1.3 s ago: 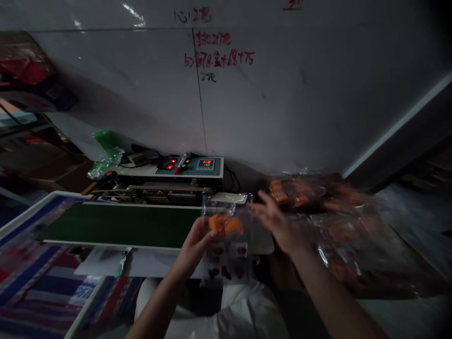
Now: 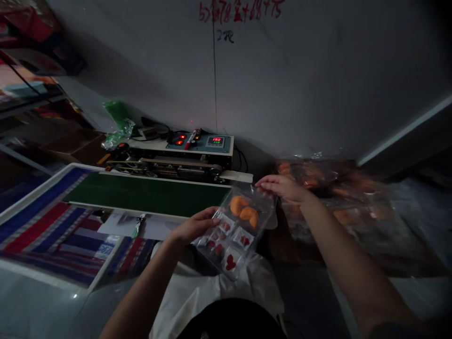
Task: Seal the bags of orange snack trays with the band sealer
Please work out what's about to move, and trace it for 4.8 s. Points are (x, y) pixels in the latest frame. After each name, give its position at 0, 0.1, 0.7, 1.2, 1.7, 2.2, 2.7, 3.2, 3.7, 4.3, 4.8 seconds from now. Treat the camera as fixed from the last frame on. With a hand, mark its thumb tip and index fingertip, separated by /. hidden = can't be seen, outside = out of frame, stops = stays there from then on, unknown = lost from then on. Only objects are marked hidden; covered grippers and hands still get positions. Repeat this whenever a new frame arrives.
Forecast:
orange snack tray: (232, 232) (232, 235) (246, 218) (260, 211) (243, 219) (231, 219) (231, 229) (209, 236) (195, 239) (194, 258) (181, 264)
clear plastic bag: (235, 228) (235, 232) (244, 218) (242, 208) (221, 211) (208, 212) (204, 219) (181, 224) (168, 226) (162, 242) (151, 253)
left hand: (220, 221)/(225, 212) (220, 224)/(225, 215) (195, 216)/(221, 209) (200, 217)/(220, 209) (213, 214)/(219, 210) (207, 217)/(211, 206) (210, 228)/(212, 213) (174, 234)/(185, 219) (155, 240)/(176, 221) (144, 260)/(168, 240) (142, 270)/(153, 251)
right hand: (261, 185)/(258, 186) (254, 199)/(250, 201) (272, 206)/(269, 204) (285, 211)/(284, 210) (268, 223)/(264, 215) (261, 226)/(263, 217) (252, 232)/(251, 232) (234, 238)/(234, 234) (222, 245)/(227, 243) (210, 260)/(216, 253) (201, 266)/(207, 258)

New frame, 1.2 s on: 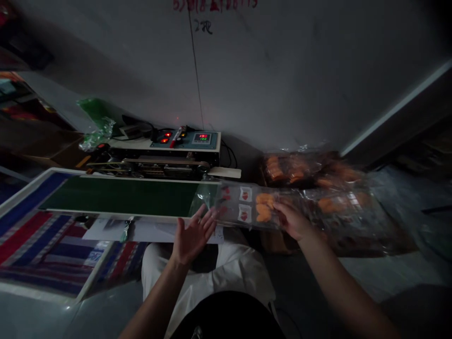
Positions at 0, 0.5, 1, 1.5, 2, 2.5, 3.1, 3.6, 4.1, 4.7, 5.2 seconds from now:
orange snack tray: (247, 205) (230, 215) (219, 216) (218, 226) (196, 234) (182, 239) (182, 258) (170, 264) (161, 265) (132, 258) (150, 263)
clear plastic bag: (230, 204) (208, 209) (195, 210) (191, 218) (167, 224) (153, 228) (148, 245) (137, 256) (129, 257) (112, 249) (141, 246)
left hand: (186, 216)/(207, 207) (200, 212)/(206, 207) (193, 216)/(198, 204) (197, 226)/(200, 211) (160, 236)/(172, 219) (139, 243)/(161, 221) (128, 264)/(155, 242) (128, 274)/(140, 255) (119, 274)/(135, 250) (97, 277)/(139, 241) (129, 264)/(155, 249)
right hand: (270, 204)/(270, 203) (253, 217)/(251, 210) (247, 220)/(250, 211) (239, 226)/(239, 227) (221, 235)/(222, 230) (209, 242)/(215, 239) (198, 258)/(205, 250) (190, 265)/(196, 256) (184, 263)/(195, 261) (184, 277)/(196, 269) (141, 248)/(139, 244)

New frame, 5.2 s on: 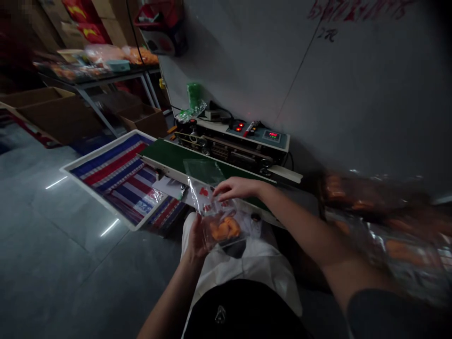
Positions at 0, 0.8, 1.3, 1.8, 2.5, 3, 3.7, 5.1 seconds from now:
orange snack tray: (218, 217) (225, 205) (237, 213) (248, 225) (263, 229) (252, 229) (260, 228) (253, 219)
clear plastic bag: (213, 202) (211, 193) (200, 195) (198, 190) (191, 183) (197, 188) (206, 192) (208, 192)
left hand: (203, 211)/(219, 209) (214, 213)/(217, 199) (192, 196)/(200, 190) (193, 193)/(204, 190) (196, 194)/(196, 193) (203, 193)/(206, 196) (202, 198)/(210, 196) (217, 207)/(215, 200)
right hand: (218, 202)/(213, 199) (243, 212)/(241, 208) (259, 218)/(254, 215) (272, 224)/(267, 220) (287, 227)/(284, 223) (277, 225)/(271, 220) (285, 223)/(279, 217) (278, 218)/(276, 212)

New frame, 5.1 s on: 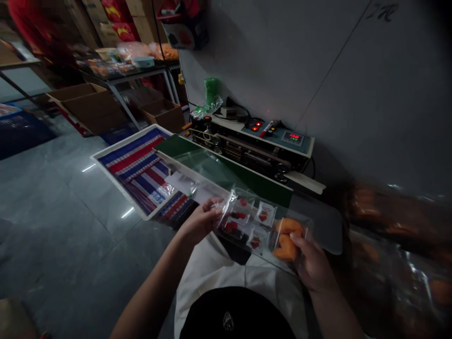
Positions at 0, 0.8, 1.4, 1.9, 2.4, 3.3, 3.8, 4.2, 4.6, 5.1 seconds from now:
orange snack tray: (261, 229) (232, 214) (232, 215) (265, 236) (346, 259) (357, 212) (335, 205) (322, 203) (315, 203) (289, 195)
clear plastic bag: (215, 195) (222, 205) (235, 216) (266, 234) (346, 254) (358, 208) (336, 201) (324, 200) (316, 200) (290, 192)
left hand: (223, 212)/(222, 203) (233, 221)/(238, 215) (247, 247)/(251, 242) (250, 232)/(248, 220) (308, 232)/(291, 219) (301, 177)/(288, 183) (295, 175)/(285, 179) (289, 175)/(280, 178) (284, 172)/(278, 175) (269, 164)/(263, 169)
right hand: (290, 233)/(288, 225) (257, 226)/(252, 221) (252, 223)/(251, 215) (290, 252)/(287, 193) (363, 240)/(341, 230) (323, 209)/(333, 194) (315, 202)/(324, 193) (309, 197)/(317, 191) (306, 196)/(314, 190) (290, 187)/(295, 179)

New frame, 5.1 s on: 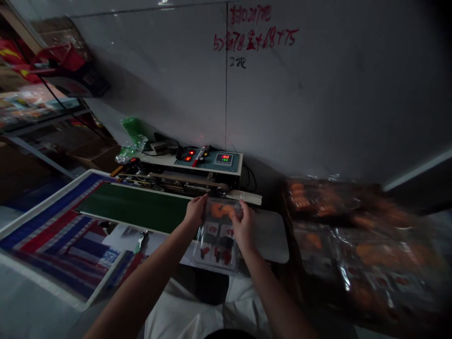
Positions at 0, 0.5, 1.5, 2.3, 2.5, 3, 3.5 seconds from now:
orange snack tray: (218, 235) (83, 209) (83, 209) (83, 209) (83, 209) hidden hidden
clear plastic bag: (218, 232) (85, 208) (85, 208) (85, 208) (85, 208) hidden hidden
bagged orange snack tray: hidden hidden (306, 242) (255, 251) (245, 243) (243, 235) (235, 264)
left hand: (209, 194)/(207, 200) (179, 222)/(175, 218) (283, 217)/(271, 200) (244, 226)/(243, 214) (236, 221)/(234, 212) (231, 197)/(229, 203) (227, 240)/(233, 228)
right hand: (235, 211)/(238, 200) (301, 201)/(296, 195) (326, 183)/(329, 183) (284, 195)/(278, 200) (289, 207)/(288, 200) (258, 219)/(262, 205) (276, 225)/(268, 223)

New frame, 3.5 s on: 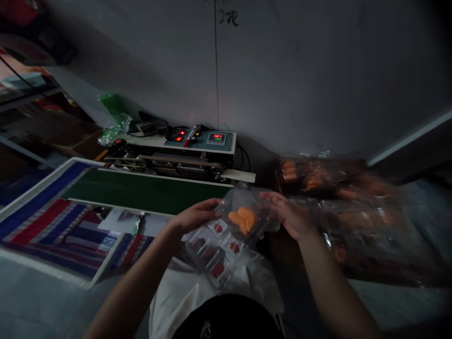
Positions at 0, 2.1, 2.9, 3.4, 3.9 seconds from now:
bagged orange snack tray: (230, 235) (225, 245) (222, 243) stops
left hand: (221, 215)/(226, 205) (223, 223)/(227, 216) (220, 223)/(223, 217) stops
right hand: (268, 199)/(260, 198) (340, 192)/(342, 194) (339, 212)/(333, 212) (341, 238)/(336, 237) (361, 233)/(364, 237)

